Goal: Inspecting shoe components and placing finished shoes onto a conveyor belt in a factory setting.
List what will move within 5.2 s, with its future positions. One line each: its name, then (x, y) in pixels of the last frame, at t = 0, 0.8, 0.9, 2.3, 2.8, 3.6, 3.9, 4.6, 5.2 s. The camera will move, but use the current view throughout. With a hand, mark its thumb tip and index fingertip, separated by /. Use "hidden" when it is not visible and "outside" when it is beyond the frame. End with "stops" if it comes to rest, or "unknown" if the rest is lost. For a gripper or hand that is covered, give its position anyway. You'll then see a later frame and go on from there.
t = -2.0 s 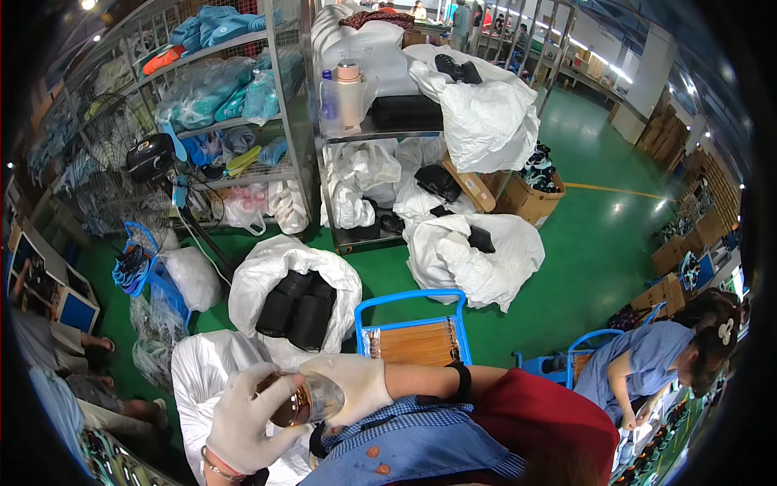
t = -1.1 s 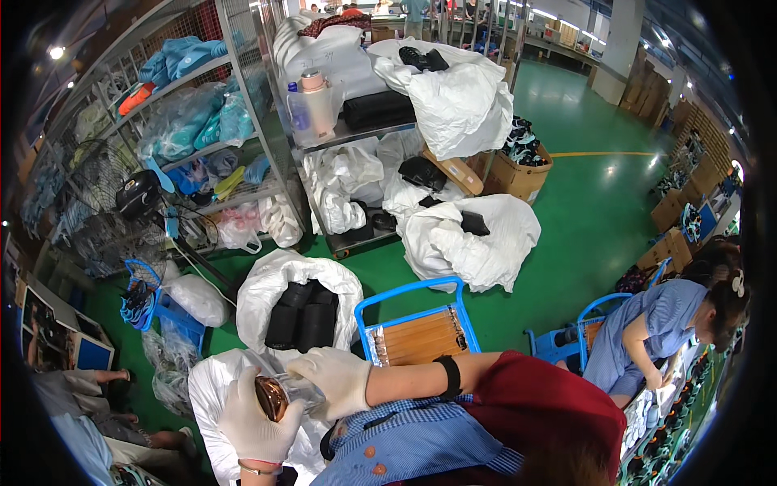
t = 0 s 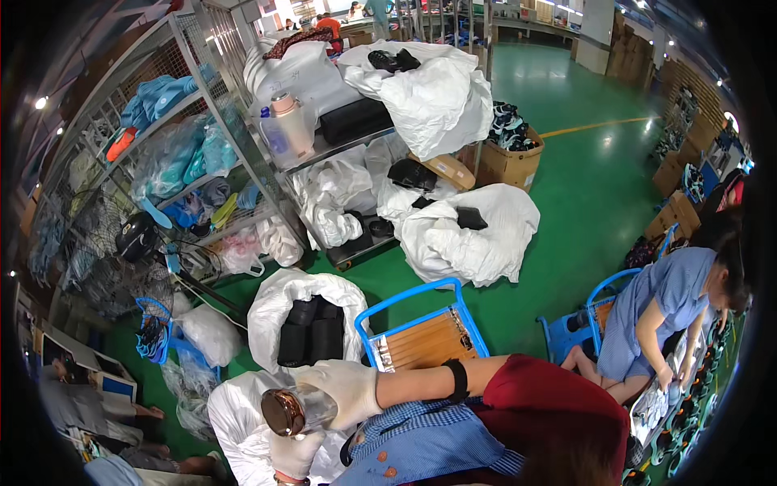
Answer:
clear glass bottle with copper lid: (299, 409) (328, 436) (331, 437) (338, 403) (340, 397) (308, 394) (309, 394) (319, 391) (333, 388)
left hand: (324, 433)/(293, 395) (296, 418)/(333, 420) (290, 418)/(331, 419) (304, 418)/(336, 409) (309, 409)/(333, 403) (300, 397)/(320, 395) (304, 396)/(323, 397) (315, 393)/(332, 395) (332, 389)/(343, 390)
right hand: (328, 421)/(302, 385) (349, 422)/(322, 411) (349, 423)/(322, 413) (436, 349)/(439, 344) (435, 354)/(437, 348) (418, 357)/(424, 352) (418, 355)/(424, 350) (423, 335)/(426, 327) (414, 327)/(410, 318)

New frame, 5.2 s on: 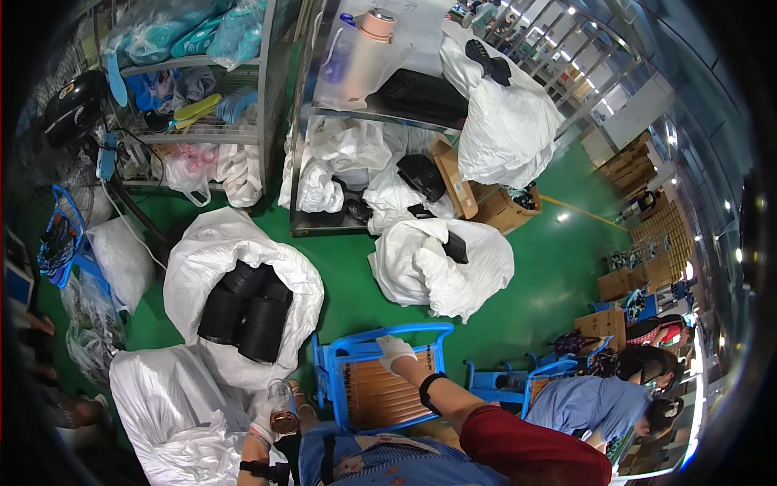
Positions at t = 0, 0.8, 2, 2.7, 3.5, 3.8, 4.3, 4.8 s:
clear glass bottle with copper lid: (283, 407) (287, 406) (344, 367) (335, 349) hidden hidden hidden hidden
left hand: (272, 398)/(283, 400) (283, 400)/(292, 404) (353, 370)/(336, 361) (308, 351)/(301, 346) outside outside outside outside
right hand: (384, 353)/(379, 341) (371, 358)/(379, 362) (376, 351)/(375, 353) (368, 351)/(370, 353) (363, 383)/(359, 376) (297, 464)/(292, 456) outside unknown

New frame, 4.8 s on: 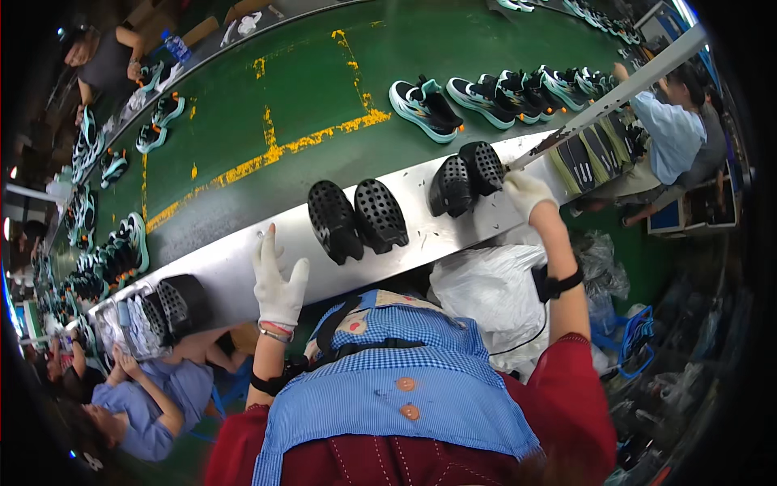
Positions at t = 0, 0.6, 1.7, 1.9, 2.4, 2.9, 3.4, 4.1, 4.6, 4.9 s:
black and mint sneaker: (420, 114) (420, 114) (381, 103) (360, 117) (335, 129) (335, 129) (335, 129) (330, 127) (338, 132) (337, 134)
black and mint sneaker: (437, 103) (437, 103) (417, 103) (401, 112) (379, 115) stops
black perforated shoe insert: (331, 216) (331, 216) (331, 216) (331, 216) (352, 205) (363, 200) (332, 158) (355, 135) hidden hidden
left hand: (301, 263)/(268, 226) (298, 257)/(283, 223) (337, 227)/(315, 210) (340, 227)/(319, 207) (332, 213)/(324, 198) (327, 199)/(329, 185) (297, 120)/(317, 123) (362, 164)/(356, 148) (379, 166)/(372, 167) (376, 162)/(373, 170)
right hand: (507, 182)/(508, 182) (506, 115)/(507, 115) (396, 92)/(405, 99) (379, 105)/(391, 107) (373, 230)/(365, 206) (383, 232)/(379, 201) (330, 155)/(345, 135) (370, 132)/(381, 136) (354, 148)/(360, 148) (346, 139)/(349, 140)

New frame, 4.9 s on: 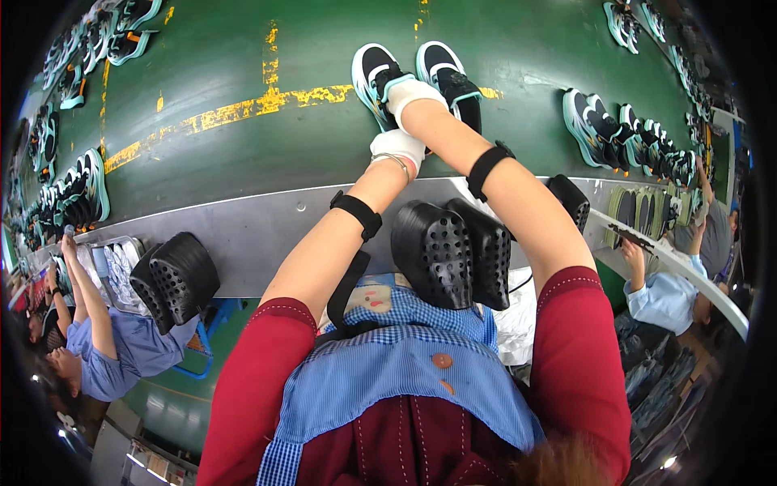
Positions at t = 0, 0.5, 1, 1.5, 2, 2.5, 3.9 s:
black and mint sneaker: (380, 85) (353, 91) (331, 89) (318, 102) stops
black and mint sneaker: (450, 84) (450, 84) (450, 84) (450, 84) (450, 84) (442, 91) (386, 95)
black perforated shoe insert: (490, 258) (490, 258) (494, 246) (476, 247) (462, 169) (454, 112) hidden
black perforated shoe insert: (447, 256) (447, 256) (447, 256) (447, 256) (447, 256) (447, 256) (491, 241)
left hand: (423, 145)/(412, 146) (366, 144)/(352, 108) (373, 165)/(375, 127) (498, 253)/(521, 215) (468, 180)/(475, 162) (457, 163)/(458, 138) (405, 169)/(402, 126)
right hand: (393, 102)/(395, 99) (511, 254)/(509, 234) (508, 291)/(514, 277) (511, 312)/(527, 283) (500, 226)/(509, 215) (469, 124)/(476, 126) (506, 293)/(509, 267)

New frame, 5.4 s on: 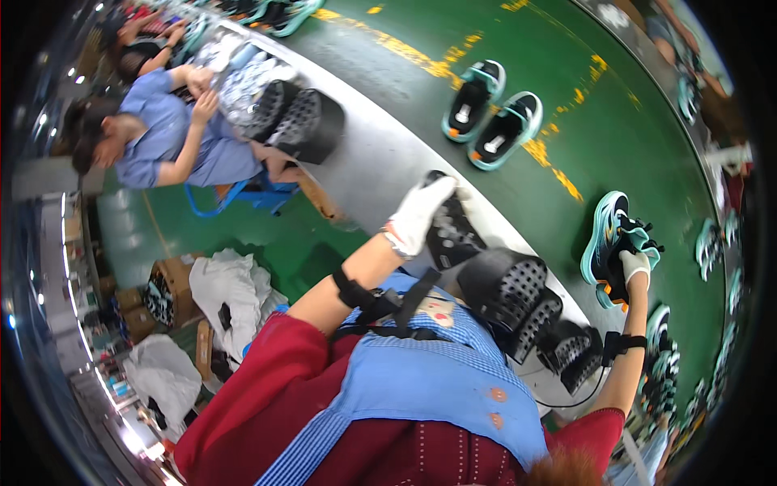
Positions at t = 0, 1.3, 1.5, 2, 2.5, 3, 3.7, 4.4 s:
black and mint sneaker: (603, 247) (547, 153) (545, 154) (539, 156) (536, 149) (545, 150) (478, 108) (478, 108)
black and mint sneaker: (634, 252) (571, 196) (571, 196) (571, 196) (571, 196) (571, 196) (571, 196) (581, 179)
black perforated shoe insert: (450, 224) (557, 177) hidden hidden hidden hidden hidden hidden
black perforated shoe insert: (535, 323) (535, 323) (535, 323) (535, 323) (535, 323) (543, 340) (567, 233) (575, 206)
left hand: (445, 181)/(454, 185) (533, 214)/(535, 205) (535, 216)/(534, 208) (523, 212)/(523, 212) (521, 198)/(520, 189) (525, 214)/(549, 195) (585, 228)/(585, 226) (560, 228)/(556, 229)
right hand: (623, 251)/(625, 254) (560, 188)/(570, 196) (551, 173)/(557, 176) (547, 166)/(545, 167) (576, 248)/(572, 238) (520, 379)/(538, 369) (568, 281)/(580, 273) (582, 212)/(587, 226)

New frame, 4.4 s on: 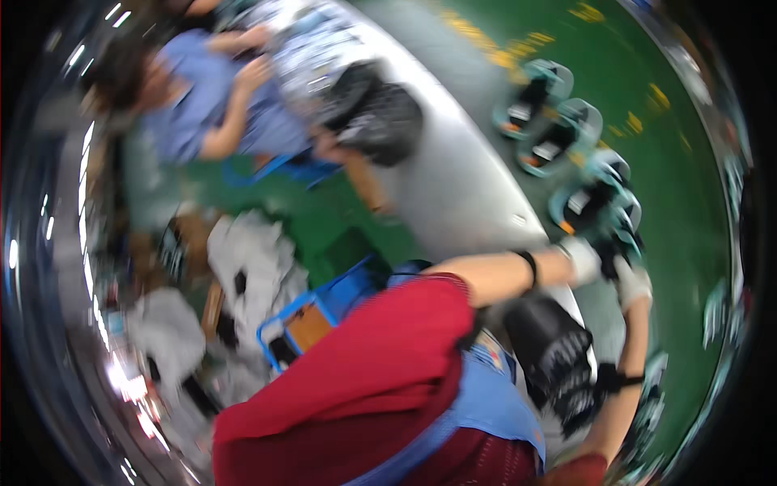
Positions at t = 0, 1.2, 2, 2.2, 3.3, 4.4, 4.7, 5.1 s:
black and mint sneaker: (623, 227) (576, 184) (561, 169) (561, 169) (565, 163) (571, 175) stops
black and mint sneaker: (650, 382) (650, 382) (644, 347) (640, 367) (596, 236) (605, 233) stops
black and mint sneaker: (652, 398) (652, 398) (647, 363) (644, 381) (620, 266) (627, 272) stops
black perforated shoe insert: (562, 364) (562, 364) (562, 364) (562, 364) (562, 364) (557, 352) (556, 291) (580, 258)
left hand: (592, 270)/(588, 269) (550, 219)/(544, 216) (523, 203)/(535, 184) (523, 199)/(534, 181) (530, 190)/(536, 182) (567, 297)/(583, 278) (591, 246)/(593, 254) (586, 217)/(581, 223)
right hand: (617, 261)/(617, 274) (650, 277)/(648, 276) (644, 370)/(645, 370) (644, 398)/(642, 402) (617, 253)/(617, 252) (525, 399)/(552, 389) (551, 337)/(578, 309) (583, 286)/(583, 292)

